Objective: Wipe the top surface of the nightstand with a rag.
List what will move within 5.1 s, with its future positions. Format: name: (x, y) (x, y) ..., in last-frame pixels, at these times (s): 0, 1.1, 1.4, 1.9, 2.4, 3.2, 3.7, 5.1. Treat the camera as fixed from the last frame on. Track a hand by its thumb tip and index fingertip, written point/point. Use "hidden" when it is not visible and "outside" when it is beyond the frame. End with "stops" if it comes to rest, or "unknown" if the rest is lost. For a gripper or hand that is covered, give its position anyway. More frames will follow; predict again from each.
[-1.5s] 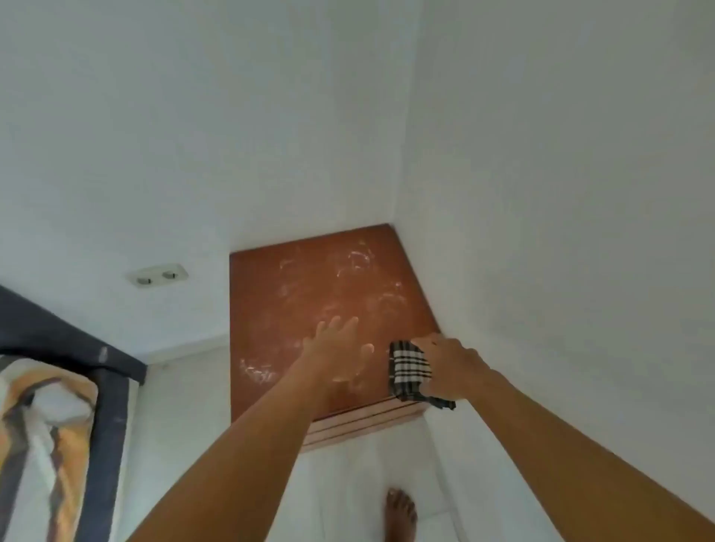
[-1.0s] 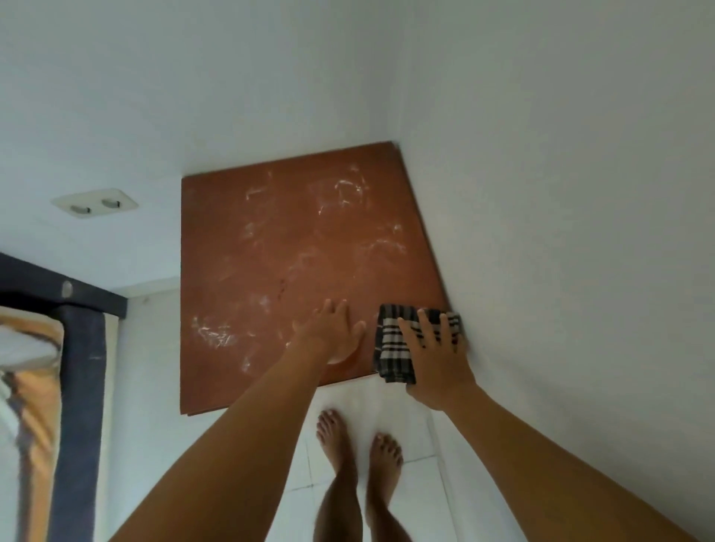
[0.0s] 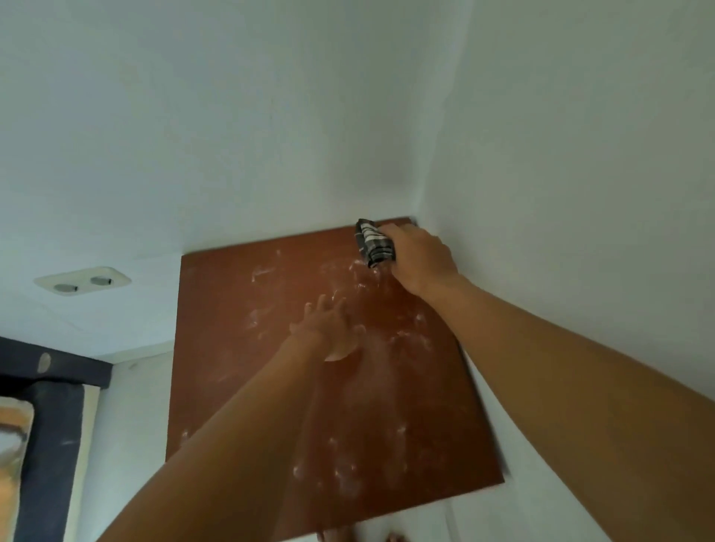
black and white plaid rag: (380, 242) (393, 275) (411, 332) (440, 435) outside (332, 242) (340, 251) (397, 495)
left hand: (366, 324)/(341, 301) (368, 327)/(339, 303) (369, 325)/(340, 305) (369, 327)/(339, 307) (369, 325)/(339, 307) (319, 322)/(297, 297) (319, 322)/(298, 296) (330, 420)/(303, 385)
right hand: (388, 259)/(380, 228) (367, 300)/(378, 262) (384, 360)/(395, 314) (424, 471)/(422, 417) outside (313, 267)/(322, 238) (312, 252)/(325, 227) (379, 535)/(373, 479)

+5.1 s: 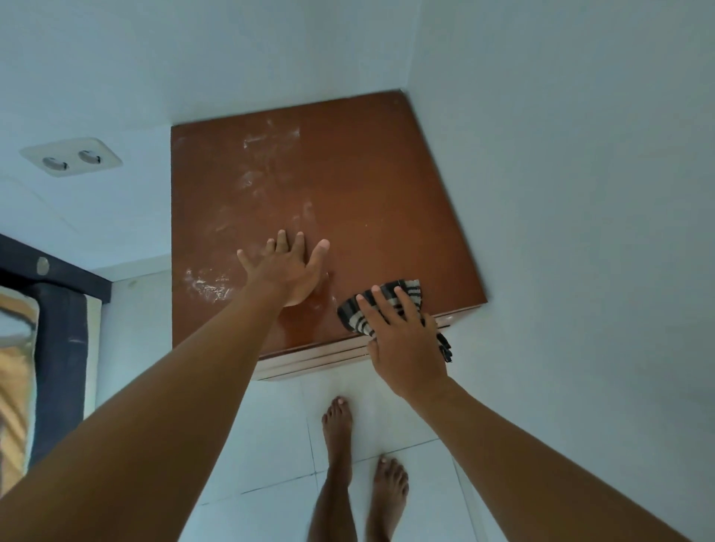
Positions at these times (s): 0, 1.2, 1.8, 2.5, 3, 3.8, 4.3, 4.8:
black and white plaid rag: (389, 313) (266, 105) (284, 133) (306, 222) (336, 321) (252, 241) (210, 112) (231, 134)
left hand: (326, 243)/(300, 230) (234, 172)/(224, 162) (237, 177)/(225, 164) (237, 217)/(222, 207) (232, 282)/(214, 268) (183, 237)/(169, 224) (188, 196)/(184, 179) (184, 192)/(184, 176)
right hand: (373, 344)/(367, 301) (264, 113)/(266, 96) (259, 141)/(270, 116) (280, 234)/(292, 201) (319, 343)/(318, 307) (259, 248)/(252, 226) (210, 117)/(212, 99) (203, 136)/(218, 115)

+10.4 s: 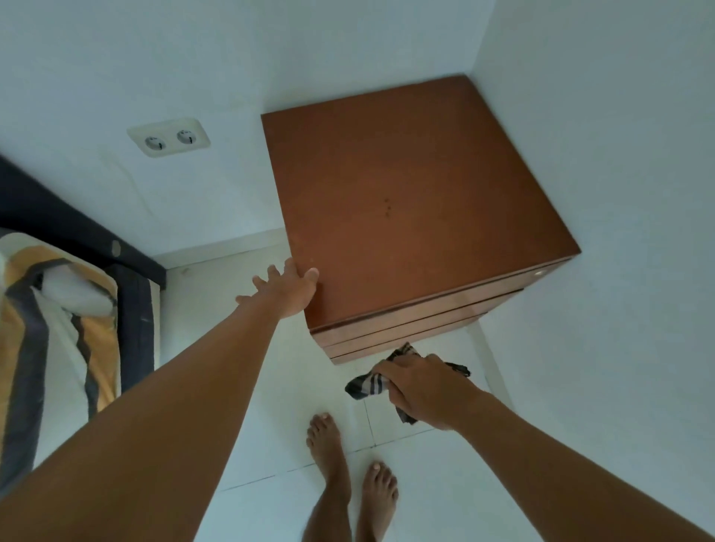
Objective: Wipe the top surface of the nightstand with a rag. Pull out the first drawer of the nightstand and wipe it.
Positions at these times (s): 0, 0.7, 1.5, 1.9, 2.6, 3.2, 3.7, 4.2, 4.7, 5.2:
black and white plaid rag: (395, 379) (306, 196) (363, 346) (416, 376) (466, 311) (467, 313) (464, 321) (461, 325) (388, 324) (353, 328)
wooden drawer with silver lock: (442, 304) (442, 304) (442, 304) (442, 304) (442, 304) (444, 306) (449, 307) (453, 312) (453, 317) (447, 319)
left hand: (313, 267)/(292, 259) (300, 273)/(275, 256) (302, 282)/(277, 279) (319, 336)/(293, 321) (359, 363)/(321, 324) (335, 322)/(307, 326) (331, 316)/(304, 326) (330, 316)/(311, 337) (317, 319)/(314, 340) (302, 362)/(302, 333)
right hand: (386, 378)/(375, 364) (311, 191)/(302, 177) (369, 363)/(357, 344) (422, 377)/(410, 364) (459, 322)/(447, 283) (461, 326)/(448, 284) (452, 331)/(446, 281) (451, 330)/(442, 287) (384, 340)/(369, 313) (338, 361)/(330, 325)

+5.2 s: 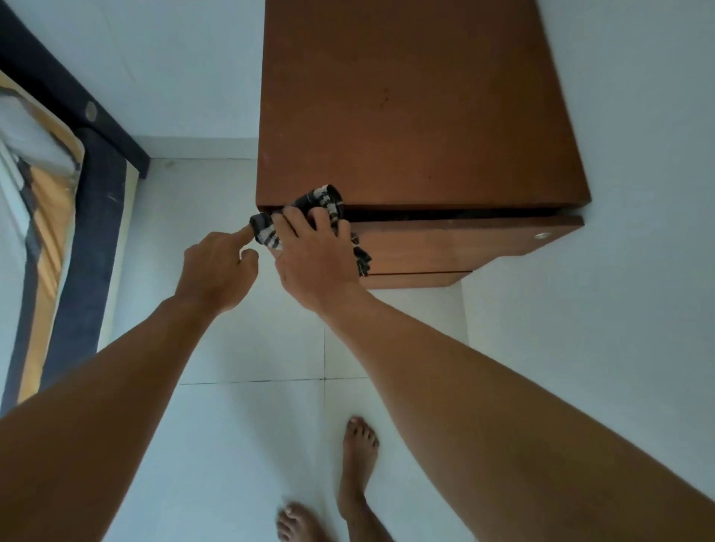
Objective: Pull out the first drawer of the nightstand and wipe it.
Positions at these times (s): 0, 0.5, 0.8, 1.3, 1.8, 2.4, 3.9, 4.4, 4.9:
black and white plaid rag: (309, 224) (343, 229) (383, 228) (481, 227) (559, 219) (332, 230) (539, 288) (350, 264) (310, 232)
left hand: (243, 245)/(254, 218) (291, 255)/(278, 217) (297, 255)/(276, 217) (300, 256)/(274, 217) (302, 258)/(274, 220) (285, 269)/(275, 226) (300, 266)/(275, 221) (275, 279)/(274, 232) (277, 271)/(274, 233)
right hand: (285, 255)/(284, 214) (325, 263)/(322, 215) (373, 261)/(366, 215) (471, 253)/(465, 215) (551, 248)/(547, 219) (321, 256)/(313, 223) (543, 290)/(551, 287) (348, 289)/(344, 253) (293, 251)/(290, 218)

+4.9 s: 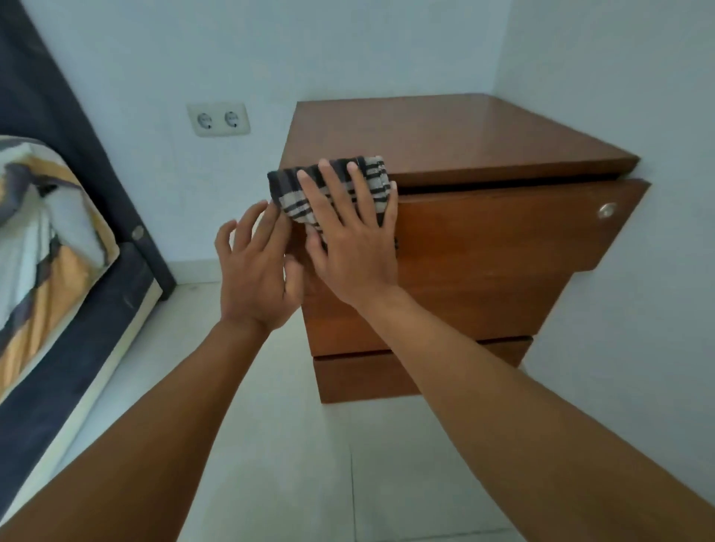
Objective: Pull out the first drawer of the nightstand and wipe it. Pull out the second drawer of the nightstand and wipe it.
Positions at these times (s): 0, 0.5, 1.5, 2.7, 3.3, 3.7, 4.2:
black and white plaid rag: (333, 196) (492, 198) (349, 270) (451, 217) (563, 225) (577, 219) (507, 230)
wooden drawer with silver lock: (458, 237) (458, 237) (458, 237) (458, 237) (458, 237) (458, 234) (436, 228)
left hand: (292, 255)/(292, 213) (303, 246)/(290, 201) (300, 243)/(287, 200) (333, 247)/(290, 199) (332, 246)/(290, 200) (338, 248)/(289, 204) (330, 245)/(286, 202)
right hand: (313, 223)/(311, 178) (466, 223)/(478, 183) (326, 295)/(316, 263) (439, 253)/(439, 205) (536, 255)/(553, 212) (558, 246)/(569, 197) (492, 252)/(497, 207)

